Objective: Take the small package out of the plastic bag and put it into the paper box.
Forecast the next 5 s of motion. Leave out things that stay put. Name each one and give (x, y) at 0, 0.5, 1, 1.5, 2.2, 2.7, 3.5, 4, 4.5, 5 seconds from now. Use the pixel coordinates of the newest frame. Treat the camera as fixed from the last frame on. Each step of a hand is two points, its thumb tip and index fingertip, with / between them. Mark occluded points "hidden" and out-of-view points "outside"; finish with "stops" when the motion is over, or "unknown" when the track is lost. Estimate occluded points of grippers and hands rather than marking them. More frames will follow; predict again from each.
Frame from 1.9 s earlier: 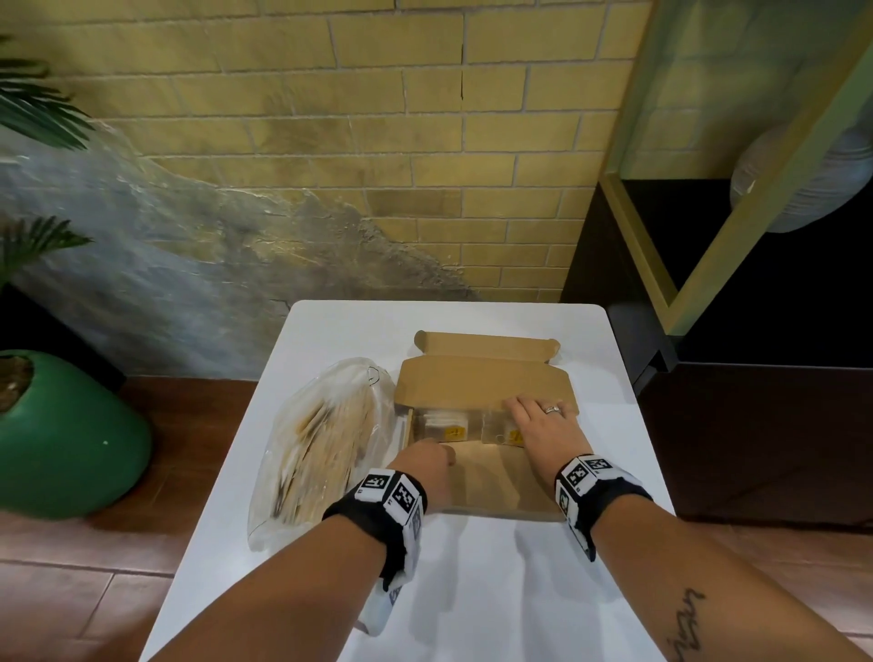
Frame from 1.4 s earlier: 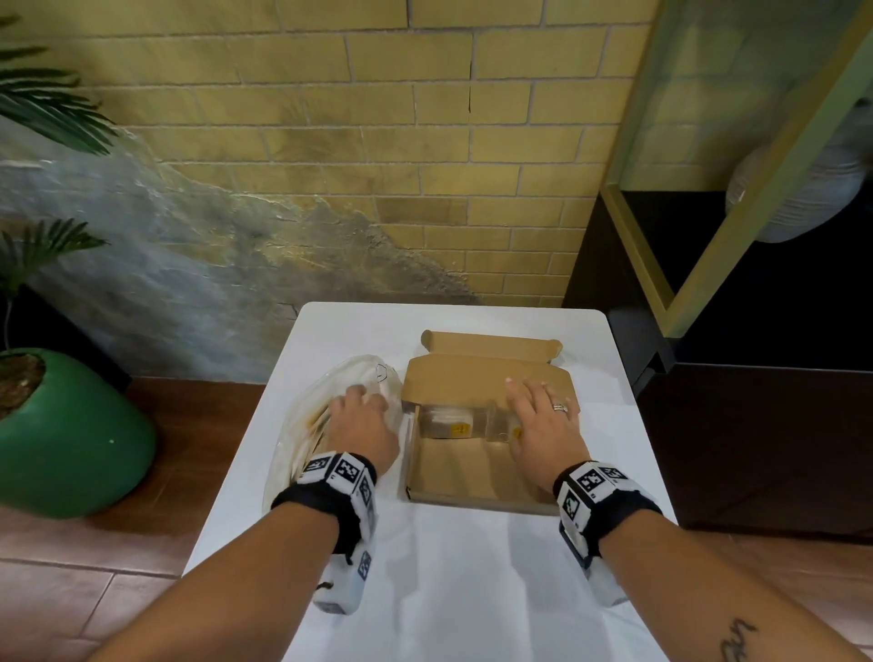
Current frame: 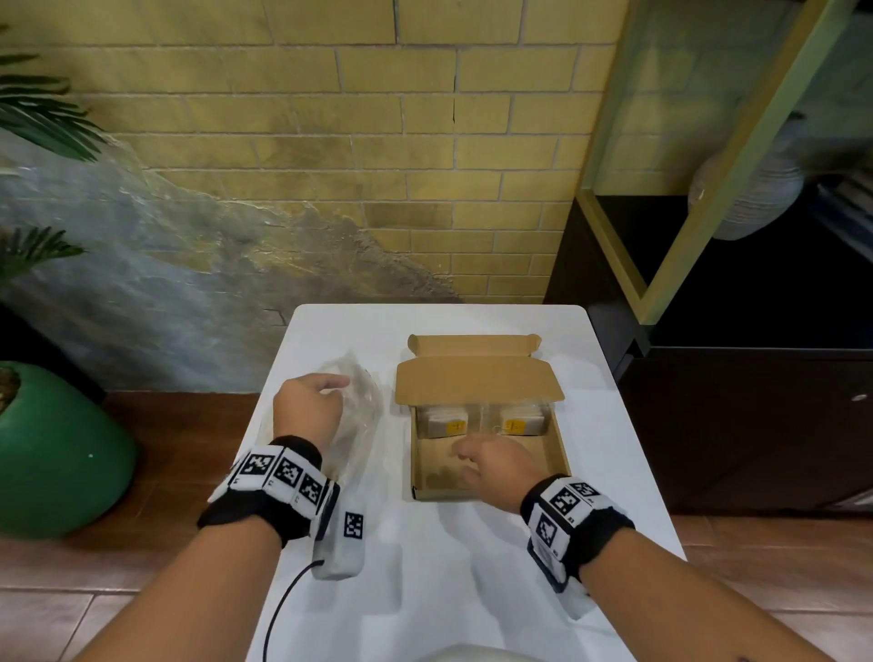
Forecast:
clear packets with yellow labels: (352, 396) (438, 383) (464, 362) (476, 387) (484, 399) (482, 402) (488, 374) (487, 371) (492, 368) (501, 368)
clear packet with yellow label: hidden hidden hidden hidden hidden hidden (403, 373) (463, 385) (457, 404) (462, 369)
left hand: (328, 393)/(348, 379) (432, 368)/(434, 352) (462, 355)/(473, 338) (367, 384)/(363, 368) (354, 433)/(336, 459) (320, 428)/(322, 437) (380, 355)/(393, 376) (468, 418)/(496, 417) (453, 394)/(441, 347) (451, 362)/(430, 379)
right hand: (459, 460)/(445, 447) (478, 377)/(451, 342) (433, 389)/(429, 362) (471, 399)/(471, 376) (484, 414)/(476, 398) (484, 417)/(477, 403) (476, 393)/(469, 368) (480, 383)/(467, 373) (502, 371)/(497, 376) (499, 370)/(499, 366)

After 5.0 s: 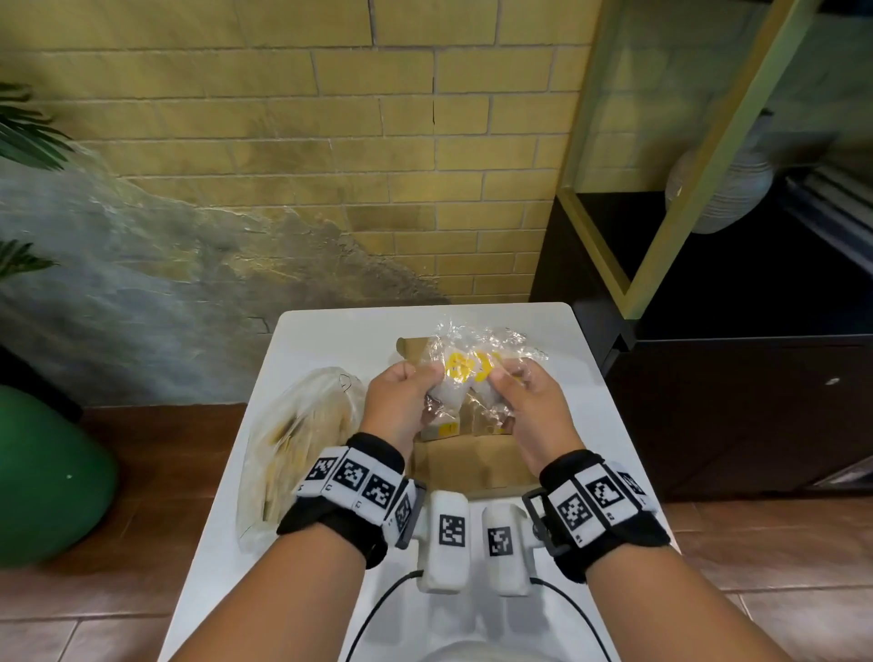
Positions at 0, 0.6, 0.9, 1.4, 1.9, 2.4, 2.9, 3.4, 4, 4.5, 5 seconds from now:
clear packets with yellow labels: (491, 369) (504, 363) (491, 371) (513, 400) (493, 456) (502, 448) (501, 459) (501, 423) stops
clear packet with yellow label: (453, 371) (458, 364) (449, 367) (454, 409) (461, 452) (470, 443) (472, 453) (464, 416) (458, 423) (454, 424) (451, 423)
left hand: (442, 365)/(422, 383) (445, 365)/(446, 377) (442, 368)/(446, 363) (433, 415)/(441, 405) (448, 469)/(461, 453) (458, 451)/(457, 450) (458, 454)/(460, 451) (447, 411)/(451, 414) (433, 417)/(442, 414) (415, 418)/(434, 419) (412, 413)/(428, 409)
right hand: (490, 371)/(489, 366) (480, 384)/(478, 383) (473, 407)/(472, 413) (514, 405)/(523, 392) (504, 465)/(498, 453) (512, 450)/(514, 445) (510, 462)/(501, 447) (522, 424)/(526, 431) (532, 427)/(506, 424) (536, 420)/(513, 420) (540, 412)/(522, 408)

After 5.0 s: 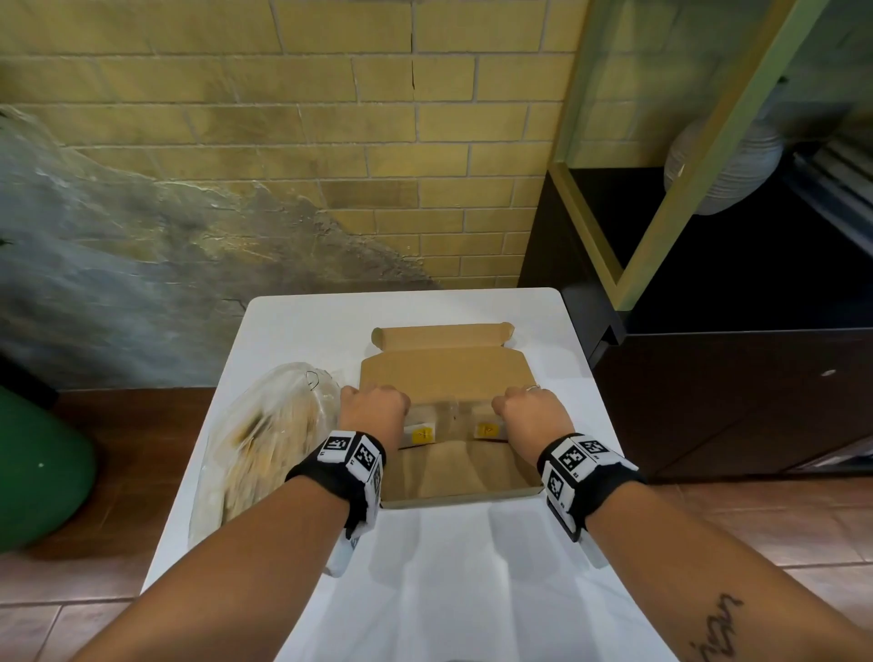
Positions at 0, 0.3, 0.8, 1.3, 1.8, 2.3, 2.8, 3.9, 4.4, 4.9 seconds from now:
left hand: (384, 414)/(403, 408) (414, 435)/(424, 432) (405, 472)/(407, 455) (434, 462)/(440, 436) (441, 442)/(450, 423) (428, 455)/(439, 446) (417, 468)/(430, 459) (402, 463)/(406, 460) (339, 402)/(346, 389) (301, 452)/(307, 432)
right hand: (522, 412)/(503, 406) (506, 462)/(492, 445) (506, 470)/(492, 447) (505, 464)/(491, 451) (529, 415)/(509, 397) (533, 422)/(513, 411) (535, 412)/(521, 408) (501, 473)/(488, 455) (475, 457)/(461, 444) (452, 467)/(440, 451)

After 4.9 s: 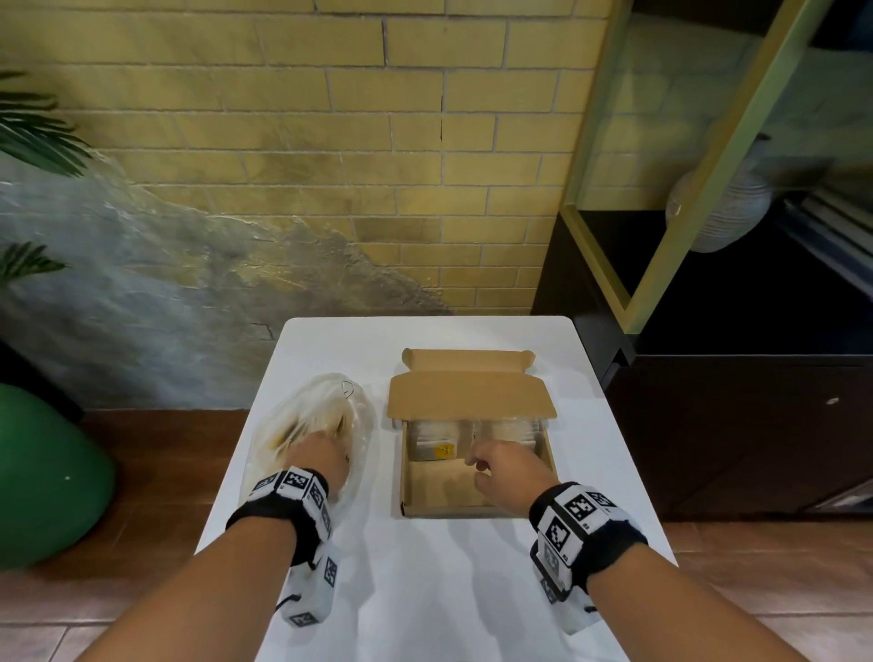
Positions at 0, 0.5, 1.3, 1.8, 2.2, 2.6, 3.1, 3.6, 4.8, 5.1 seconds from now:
bunch of clear packets with yellow labels: hidden (335, 416) (396, 384) (405, 388) (397, 388) (421, 384) (482, 352) (498, 358) (497, 316) (523, 365)
clear packet with yellow label: hidden hidden hidden hidden hidden hidden hidden (479, 354) (467, 328) (479, 380)
left hand: (337, 454)/(340, 439) (306, 413)/(322, 402) (394, 360)/(395, 348) (391, 382)/(404, 342) (380, 383)/(395, 340) (394, 380)/(403, 342) (472, 360)/(464, 379) (496, 361)/(496, 359) (477, 329)/(458, 306) (488, 368)/(482, 360)
right hand: (478, 470)/(465, 457) (471, 464)/(454, 458) (417, 396)/(408, 317) (419, 396)/(416, 330) (404, 404)/(401, 351) (454, 395)/(450, 341) (450, 381)/(451, 368) (496, 350)/(474, 350) (487, 320)/(474, 313) (495, 367)/(491, 360)

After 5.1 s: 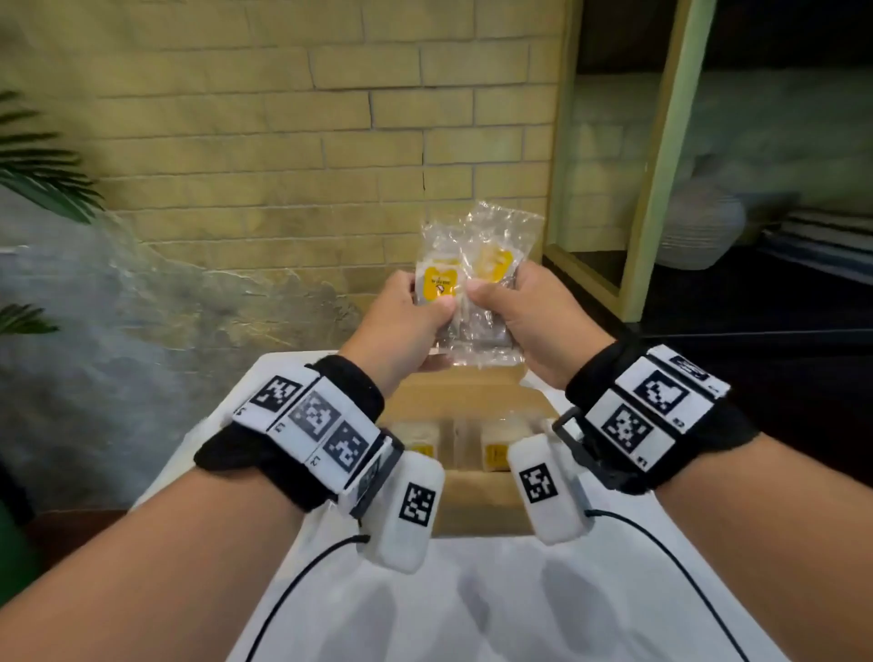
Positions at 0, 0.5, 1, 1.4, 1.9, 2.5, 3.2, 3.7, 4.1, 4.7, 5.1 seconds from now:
bunch of clear packets with yellow labels: (491, 280) (506, 319) (528, 351) (527, 367) (517, 370) (515, 372) (517, 381) (516, 383) (502, 373) (481, 347) (466, 343)
clear packet with yellow label: (438, 283) (396, 319) (426, 421) (428, 451) (419, 455) (422, 461) (419, 465) (413, 468) stops
left hand: (453, 290)/(445, 282) (410, 326)/(405, 327) (416, 411)/(418, 420) (412, 443)/(420, 433) (413, 430)/(416, 431) (406, 441)/(409, 441) (399, 442)/(390, 438) (378, 413)/(378, 419) (479, 402)/(476, 366) (482, 395)/(493, 364) (456, 367)/(464, 357)
right hand: (459, 280)/(455, 280) (481, 310)/(481, 306) (515, 342)/(512, 333) (514, 364)/(511, 353) (504, 363)/(502, 350) (503, 367)/(502, 356) (502, 376)/(500, 364) (500, 375)/(499, 365) (492, 371)/(484, 352) (471, 346)/(477, 337) (478, 364)/(474, 357)

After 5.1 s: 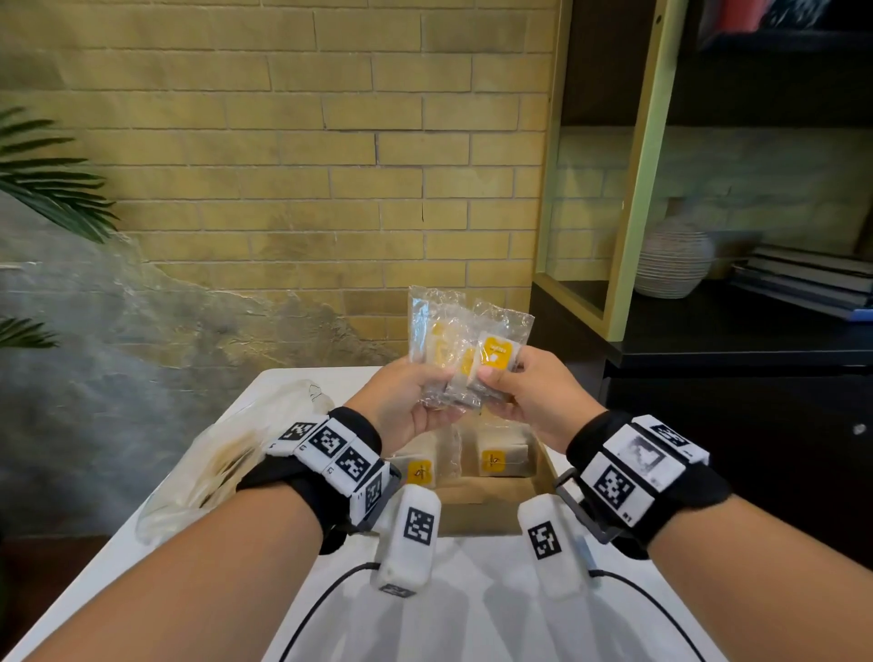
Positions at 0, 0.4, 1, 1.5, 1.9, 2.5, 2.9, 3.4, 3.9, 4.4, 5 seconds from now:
bunch of clear packets with yellow labels: (467, 349) (457, 347) (413, 353) (417, 358) (416, 362) (420, 370) (417, 369) (422, 376) (450, 369) (504, 388) (497, 396)
clear packet with yellow label: (499, 351) (504, 346) (485, 463) (487, 466) (473, 487) (472, 487) (498, 460) (501, 468) stops
clear packet with yellow label: hidden hidden hidden hidden hidden hidden hidden hidden (426, 368) (420, 469) (430, 461)
left hand: (458, 371)/(465, 362) (444, 366)/(442, 347) (420, 374)/(420, 354) (425, 381)/(424, 362) (421, 386)/(423, 366) (422, 395)/(426, 374) (420, 394)/(426, 372) (427, 397)/(427, 384) (432, 379)/(441, 374) (410, 453)/(413, 442) (412, 448)/(416, 450)
right hand: (478, 369)/(474, 362) (489, 358)/(483, 344) (509, 455)/(489, 452) (506, 462)/(486, 463) (498, 484)/(481, 467) (499, 482)/(497, 478) (513, 430)/(488, 431) (486, 426)/(487, 407) (458, 391)/(467, 397) (504, 405)/(501, 400) (502, 412)/(502, 411)

